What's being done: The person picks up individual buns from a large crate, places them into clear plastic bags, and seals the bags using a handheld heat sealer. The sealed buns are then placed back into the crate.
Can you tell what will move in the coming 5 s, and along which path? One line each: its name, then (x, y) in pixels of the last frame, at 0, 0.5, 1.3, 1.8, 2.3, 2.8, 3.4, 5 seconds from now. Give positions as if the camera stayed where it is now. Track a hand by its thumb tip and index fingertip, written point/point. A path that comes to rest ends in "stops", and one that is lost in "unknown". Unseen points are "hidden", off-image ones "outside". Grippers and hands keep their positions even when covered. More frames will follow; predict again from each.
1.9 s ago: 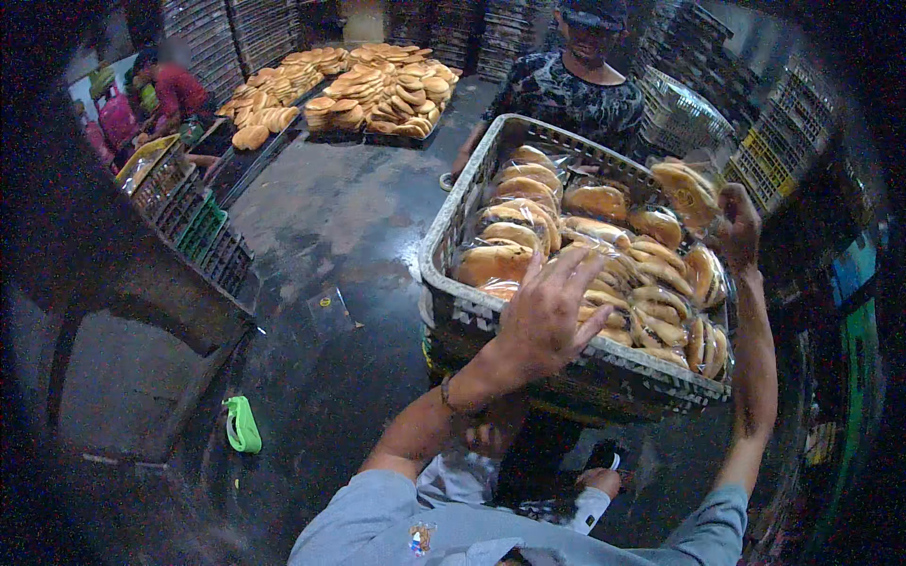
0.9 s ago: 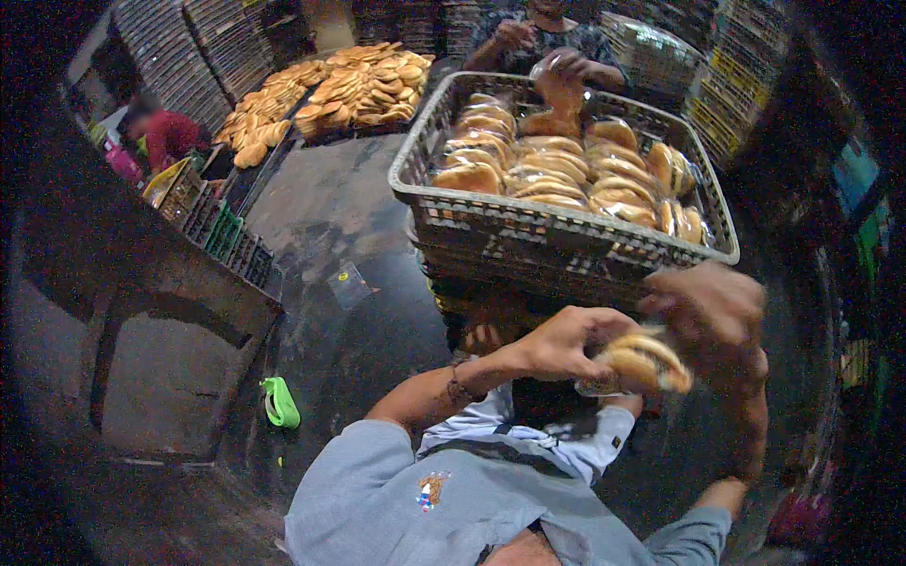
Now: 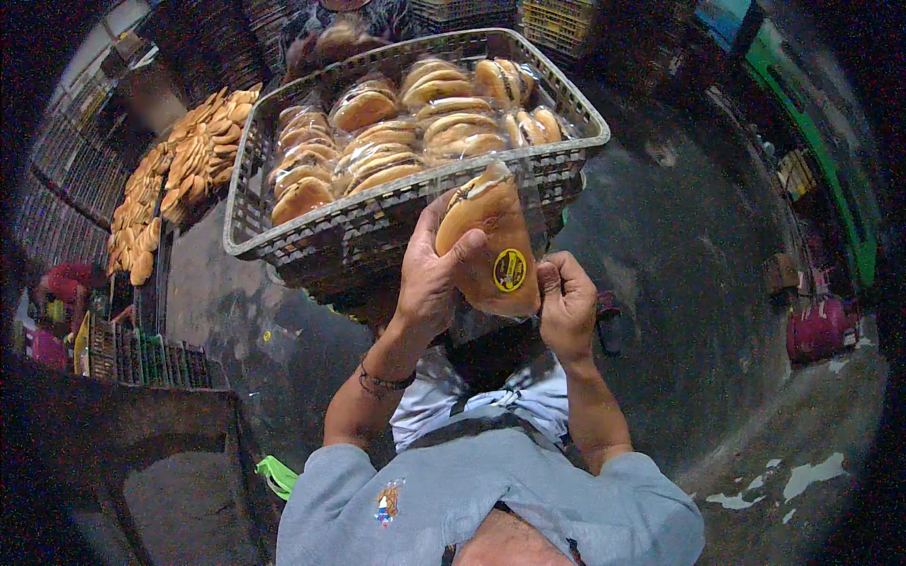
bagged filled bun: (488, 243) (491, 247) (514, 241) (500, 279) (496, 306) (494, 305) (471, 288) (438, 351)
left hand: (480, 240)/(463, 195) (500, 266)/(472, 196) (511, 298)/(502, 213) (490, 288)/(511, 249) (503, 279)/(501, 280) (499, 285)/(501, 260) (465, 257)/(457, 233) (411, 305)/(432, 309)
right hand: (543, 264)/(535, 266) (539, 267)/(532, 270) (518, 270)/(568, 191) (536, 283)/(539, 253) (519, 321)/(513, 295) (527, 275)/(545, 266) (499, 268)/(490, 252) (593, 296)/(593, 295)

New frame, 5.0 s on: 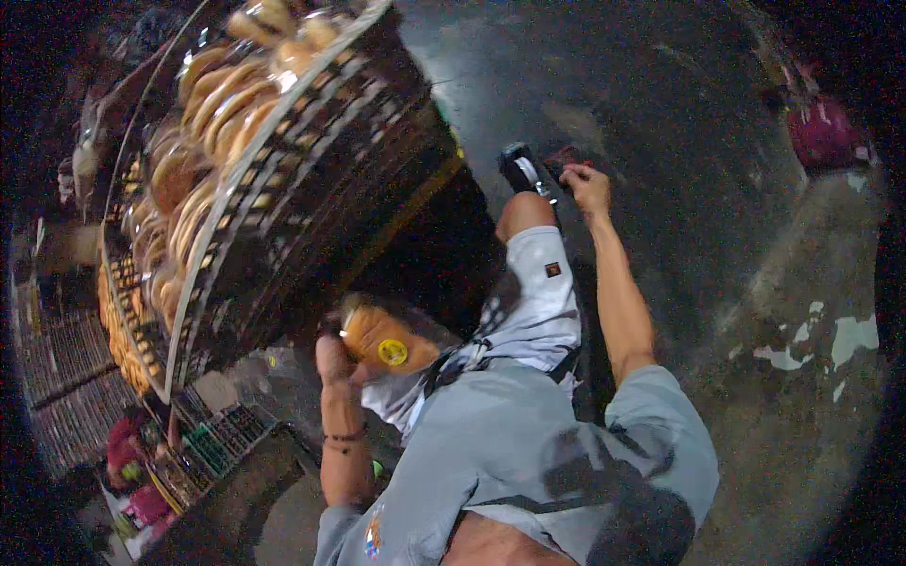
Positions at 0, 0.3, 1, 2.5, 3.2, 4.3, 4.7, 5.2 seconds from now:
bagged filled bun: (385, 340) (356, 358) (348, 356) (195, 381) (196, 273) outside outside (193, 53)
bagged filled bun: (173, 124) (173, 124) (173, 124) (173, 124) (173, 124) (214, 54) (204, 61) (44, 266)
left hand: (332, 308)/(356, 297) (301, 330)/(326, 321) (294, 330)/(312, 321) (148, 411)/(113, 373) (156, 311)/(154, 251) (222, 63)/(221, 60) (231, 75)/(223, 60) (69, 292)/(55, 280)
right hand: (554, 170)/(554, 166) (540, 183)/(545, 184) (556, 211)/(562, 212) (250, 417)/(149, 396) (232, 305)/(158, 257) outside outside (209, 37)/(178, 19)

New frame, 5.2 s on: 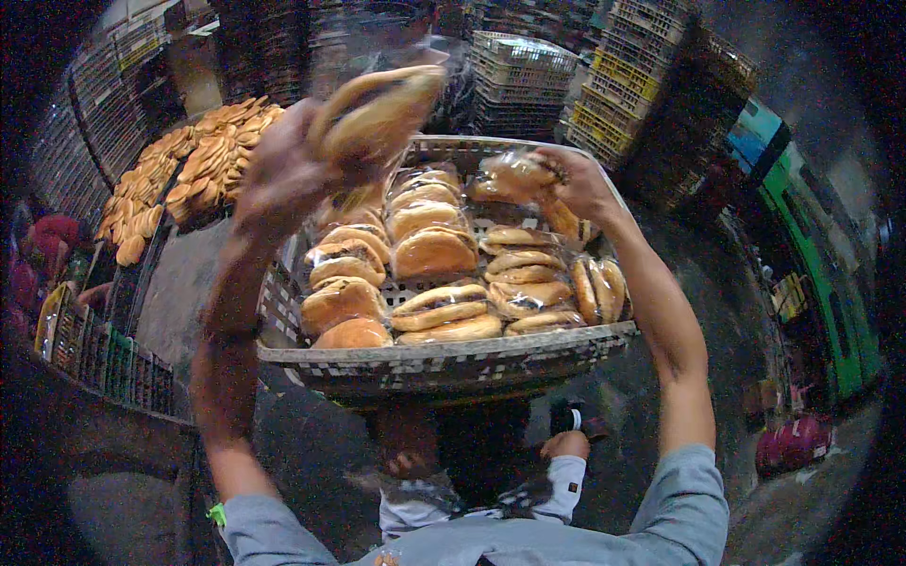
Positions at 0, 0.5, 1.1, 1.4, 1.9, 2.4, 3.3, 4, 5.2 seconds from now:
bagged filled bun: (515, 178) (497, 201) (505, 201) stops
bagged filled bun: (374, 116) (347, 398) (545, 448) (532, 408) (543, 409) (549, 433) (552, 459) (548, 482) (461, 449)
left hand: (349, 169)/(333, 130) (322, 431)/(313, 357) (549, 473)/(550, 403) (516, 403)/(521, 370) (569, 454)/(538, 357) (559, 484)/(554, 385) (544, 445)/(552, 427) (569, 474)/(562, 459) (478, 442)/(465, 411)
right hand: (536, 188)/(537, 149) (516, 191)/(512, 163) (578, 423)/(585, 404) (623, 414)/(631, 391) (598, 425)/(584, 425) (599, 414)/(594, 416) (581, 466)/(590, 434) (580, 479)/(581, 473) (503, 443)/(494, 431)

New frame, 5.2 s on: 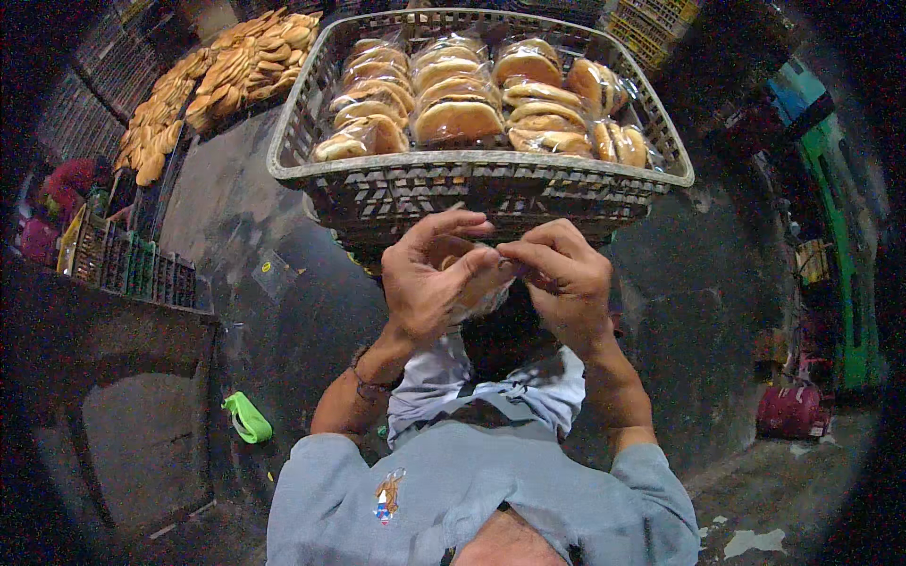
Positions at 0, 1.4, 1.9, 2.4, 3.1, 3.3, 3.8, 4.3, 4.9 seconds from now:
bagged filled bun: (474, 276) (457, 340) (401, 334) (437, 333) (585, 237) (593, 243) (573, 250) (597, 182) (576, 24)
left hand: (491, 259)/(480, 222) (461, 274)/(481, 286) (404, 273)/(420, 285) (448, 265)/(463, 280) (586, 203)/(596, 184) (582, 210)/(600, 175) (557, 215)/(578, 162) (600, 134)/(605, 153) (526, 97)/(525, 96)
right hand: (517, 269)/(508, 247) (608, 327)/(609, 327) (578, 324)/(578, 329) (577, 345)/(578, 348) (684, 422)/(653, 324) (651, 406)/(599, 279) (565, 294)/(590, 218) (586, 244)/(652, 190) (589, 46)/(601, 12)

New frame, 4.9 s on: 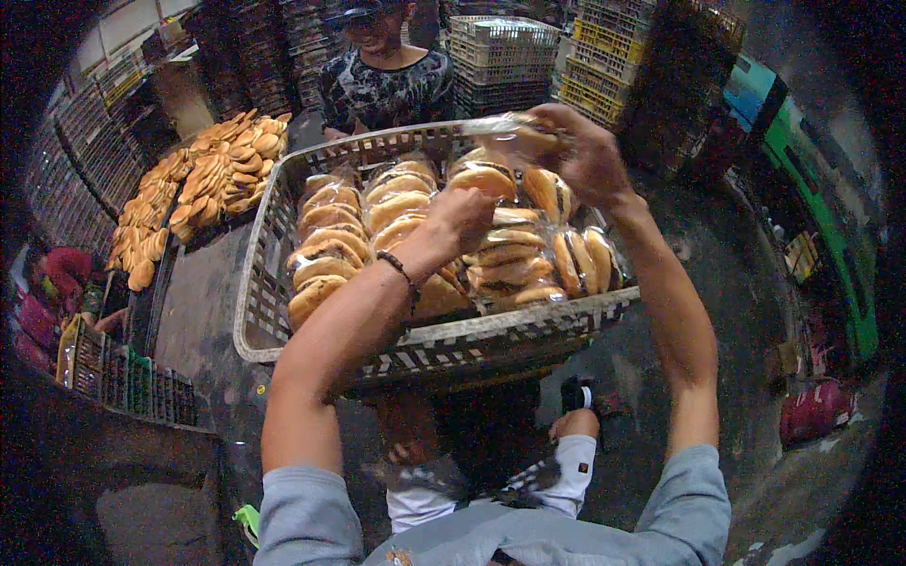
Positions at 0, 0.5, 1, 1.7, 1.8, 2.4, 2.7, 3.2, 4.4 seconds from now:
bagged filled bun: (521, 139) (510, 192) (506, 196) (501, 202) stops
bagged filled bun: (512, 218) (512, 218) (540, 313) (558, 371) (562, 377) (571, 391) (559, 434) (537, 448) (494, 440)
left hand: (485, 220)/(484, 217) (487, 194)/(484, 184) (470, 323)/(470, 216) (574, 416)/(559, 321) (581, 434)/(565, 329) (578, 453)/(581, 359) (559, 482)/(594, 427) (559, 426)/(554, 428) (503, 406)/(489, 359)
right hand: (538, 159)/(546, 115) (536, 180)/(522, 160) (579, 220)/(586, 202) (602, 412)/(597, 405) (618, 410)/(608, 398) (592, 439)/(659, 361) (586, 437)/(606, 405) (584, 460)/(579, 450) (527, 429)/(518, 408)

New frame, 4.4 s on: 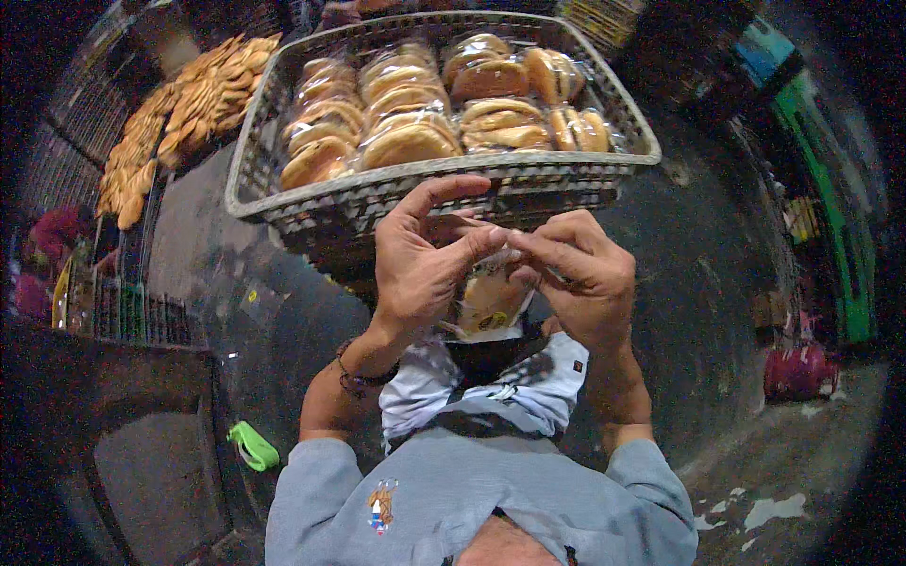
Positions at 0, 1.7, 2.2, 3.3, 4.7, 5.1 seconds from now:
bagged filled bun: (490, 290) (374, 326) (414, 325) (588, 256) (483, 88) (482, 89)
left hand: (501, 234)/(485, 189) (366, 257)/(387, 262) (404, 254)/(424, 265) (530, 212)/(543, 172) (369, 179)/(379, 170) (353, 129)/(355, 105)
right hand: (526, 273)/(517, 241) (563, 320)/(564, 323) (566, 342)/(570, 346) (567, 297)/(597, 196) (499, 99)/(489, 73) (546, 130)/(545, 129)

